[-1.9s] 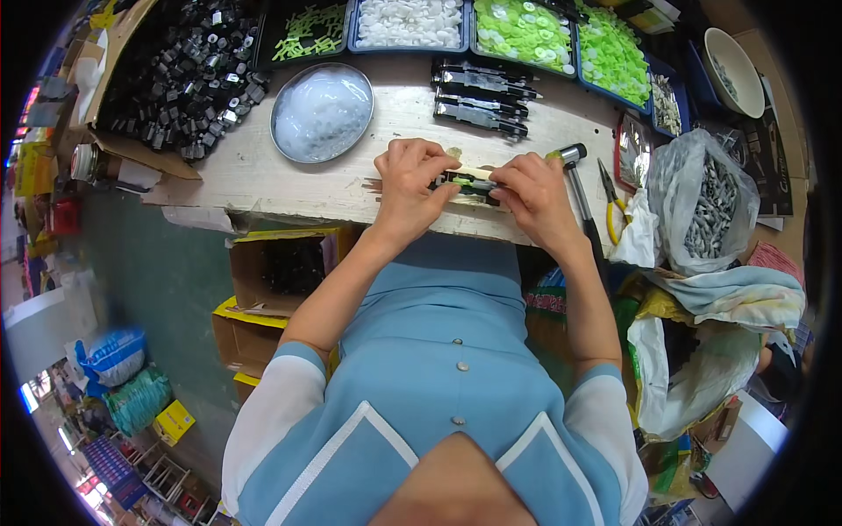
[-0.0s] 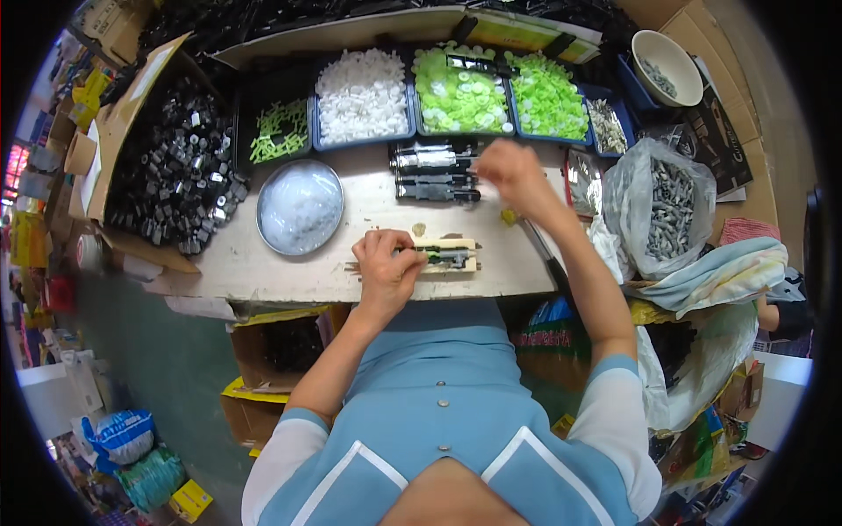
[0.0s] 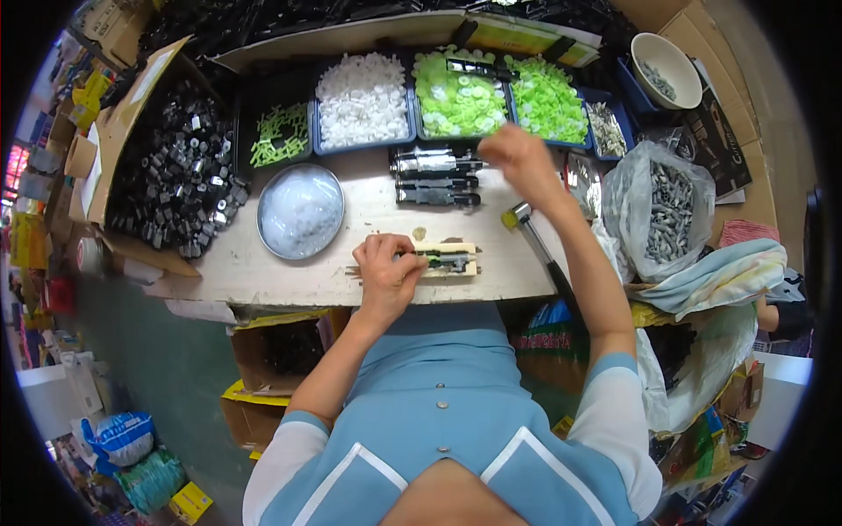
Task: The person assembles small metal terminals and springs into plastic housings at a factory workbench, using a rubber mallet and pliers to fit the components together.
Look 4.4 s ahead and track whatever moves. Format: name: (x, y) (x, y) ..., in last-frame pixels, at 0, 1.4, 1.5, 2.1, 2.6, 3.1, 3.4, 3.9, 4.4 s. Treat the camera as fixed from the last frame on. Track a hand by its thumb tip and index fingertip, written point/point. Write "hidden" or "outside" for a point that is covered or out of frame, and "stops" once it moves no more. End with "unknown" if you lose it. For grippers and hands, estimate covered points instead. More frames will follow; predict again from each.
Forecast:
yellow and black rubber mallet: (542, 251) (542, 251) (542, 251) (540, 252) (517, 290) (508, 282) (479, 282) (465, 242) (465, 255)
black plastic housing: (441, 263) (410, 258) (411, 257) (435, 259) (438, 257) (437, 258) (424, 256) (435, 262) (432, 258)
black plastic housing cover: (475, 68) (405, 256) (407, 255) (433, 257) (436, 254) (435, 256) (422, 254) stops
left hand: (421, 268)/(422, 264) (398, 267)/(392, 243) (399, 266)/(398, 244) (388, 265)/(424, 256) (393, 264)/(430, 255) (393, 262)/(423, 253) (395, 260)/(413, 216) (412, 287)/(422, 264) (415, 277)/(429, 256)
right hand: (487, 156)/(484, 148) (416, 264)/(408, 243) (417, 263)/(409, 243) (529, 239)/(533, 229) (492, 274)/(491, 255) (484, 267)/(486, 255) (456, 268)/(449, 252) (443, 220)/(443, 209) (441, 236)/(438, 220)

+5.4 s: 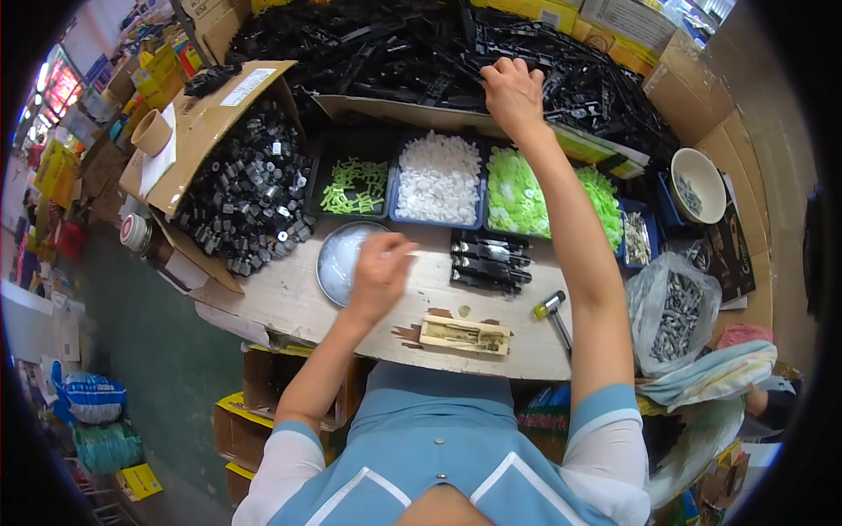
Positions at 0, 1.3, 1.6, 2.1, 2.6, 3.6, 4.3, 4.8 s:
black plastic housing: (484, 76) (481, 329) (477, 330) (458, 327) (453, 326) (464, 331) stops
small black and silver block: hidden (295, 277) (287, 286) (444, 327) stops
small white plastic gear: hidden hidden hidden hidden hidden hidden (454, 189) (484, 325)
left hand: (410, 261)/(413, 248) (301, 281)/(295, 265) (295, 281)/(292, 274) (444, 325)/(447, 316) (434, 317)/(431, 316) (454, 175)/(446, 164) (454, 188)/(457, 186) (479, 328)/(487, 317)
right hand: (488, 83)/(487, 75) (449, 348)/(449, 318) (432, 349)/(434, 316) (464, 328)/(457, 322) (472, 321)/(464, 317) (609, 279)/(607, 277) (611, 282)/(609, 278) (542, 304)/(540, 299)

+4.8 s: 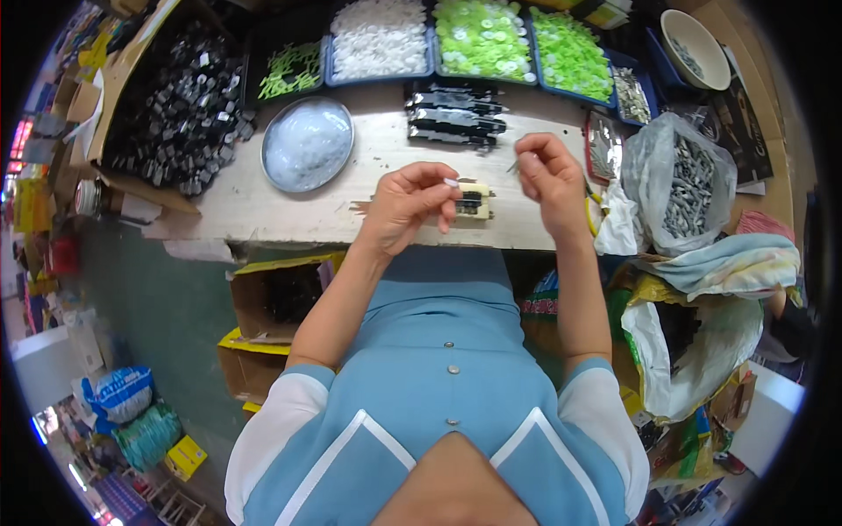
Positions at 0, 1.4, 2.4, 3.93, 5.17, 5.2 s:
small white plastic gear: (451, 184) (429, 195) (413, 196) hidden hidden hidden
thin metal pin: (514, 164) (438, 190) (418, 193) hidden hidden hidden
pale round plastic gear: hidden hidden hidden (459, 37) (431, 180) (430, 180)
left hand: (446, 188)/(455, 175) (425, 201)/(434, 183) (407, 200)/(410, 179) (441, 54)/(446, 50) (431, 197)/(434, 191) (429, 196)/(432, 191)
right hand: (522, 155)/(518, 148) (452, 195)/(448, 185) (430, 199)/(430, 190) (513, 157)/(513, 156) (441, 178)/(439, 176) (442, 179)/(440, 178)

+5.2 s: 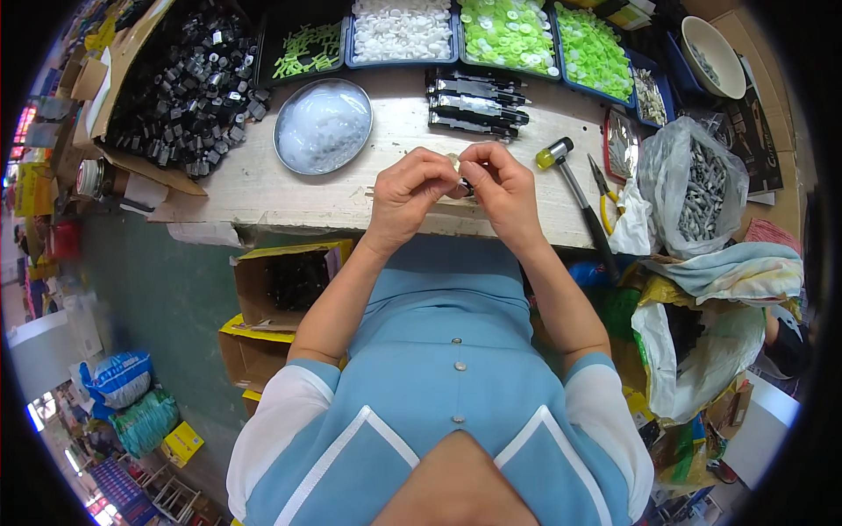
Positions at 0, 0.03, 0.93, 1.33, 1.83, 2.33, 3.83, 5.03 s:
pale round plastic gear: (455, 167) (454, 167) (439, 183) hidden hidden hidden hidden hidden
small plastic gear: hidden hidden hidden hidden hidden (586, 66) (472, 180) (449, 182)
left hand: (454, 185)/(457, 179) (451, 184)/(455, 179) (444, 195)/(446, 176) (443, 187)/(441, 179) (565, 64)/(564, 60) (584, 66)/(580, 60) (464, 185)/(464, 176) (445, 195)/(443, 188)
right hand: (465, 166)/(463, 163) (465, 167)/(463, 166) (468, 198)/(457, 190) (524, 170)/(521, 161) (618, 157)/(618, 155) (622, 154)/(618, 148) (482, 173)/(475, 176) (470, 188)/(469, 188)

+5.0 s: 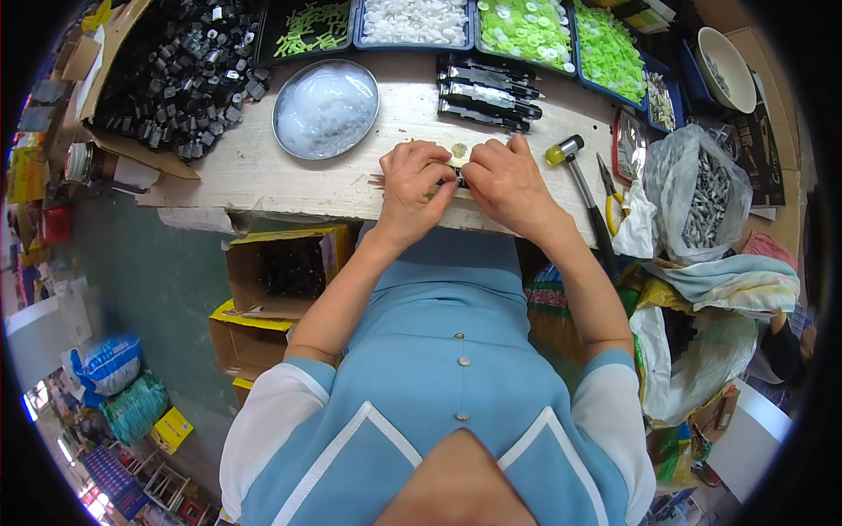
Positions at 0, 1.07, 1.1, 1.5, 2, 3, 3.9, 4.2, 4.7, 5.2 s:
green plastic lever: hidden hidden hidden hidden hidden (353, 113) (403, 135) (417, 142) (448, 159) (453, 158)
gray metal spring: hidden hidden hidden hidden hidden (707, 168) (438, 143) (441, 146) (479, 163) (468, 160)
left hand: (452, 186)/(450, 180) (456, 181)/(456, 168) (455, 181)/(455, 168) (451, 168)/(452, 156) (326, 45)/(326, 32) (355, 117)/(354, 115) (388, 142)/(388, 130) (403, 148)/(404, 136) (433, 164)/(438, 155) (445, 165)/(449, 155)
right hand: (478, 181)/(477, 180) (599, 163)/(600, 156) (619, 162)/(620, 153) (690, 214)/(697, 198) (683, 223)/(680, 208) (703, 178)/(709, 167) (452, 154)/(446, 138) (454, 157)/(449, 147) (490, 173)/(479, 166) (476, 176)/(480, 162)

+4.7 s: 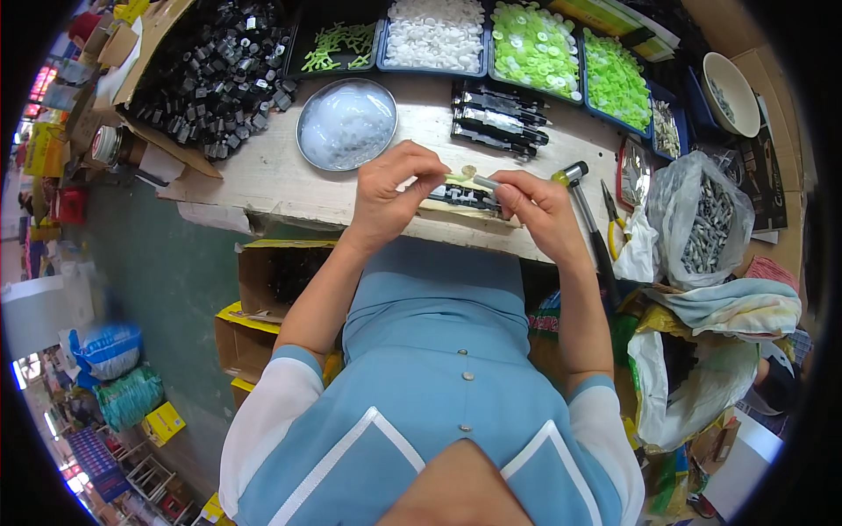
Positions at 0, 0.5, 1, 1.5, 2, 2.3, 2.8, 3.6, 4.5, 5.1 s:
green plastic lever: (457, 178) (461, 176) (458, 180) (472, 188) (484, 195) (481, 195) stops
gray metal spring: (485, 183) (475, 179) (475, 183) (475, 201) (506, 202) (501, 201) (496, 201) stops
left hand: (442, 181)/(447, 173) (454, 183)/(457, 174) (440, 184)/(448, 175) (452, 203)/(462, 197) (465, 204)/(466, 184) (467, 204)/(469, 187) (467, 206)/(469, 188) (466, 205)/(466, 202) (468, 204)/(466, 195) (465, 203)/(465, 202)
right hand: (495, 193)/(485, 186) (481, 195)/(486, 182) (486, 192)/(486, 184) (490, 203)/(479, 202) (523, 200)/(523, 205) (516, 196)/(515, 201) (513, 200)/(513, 206) stops

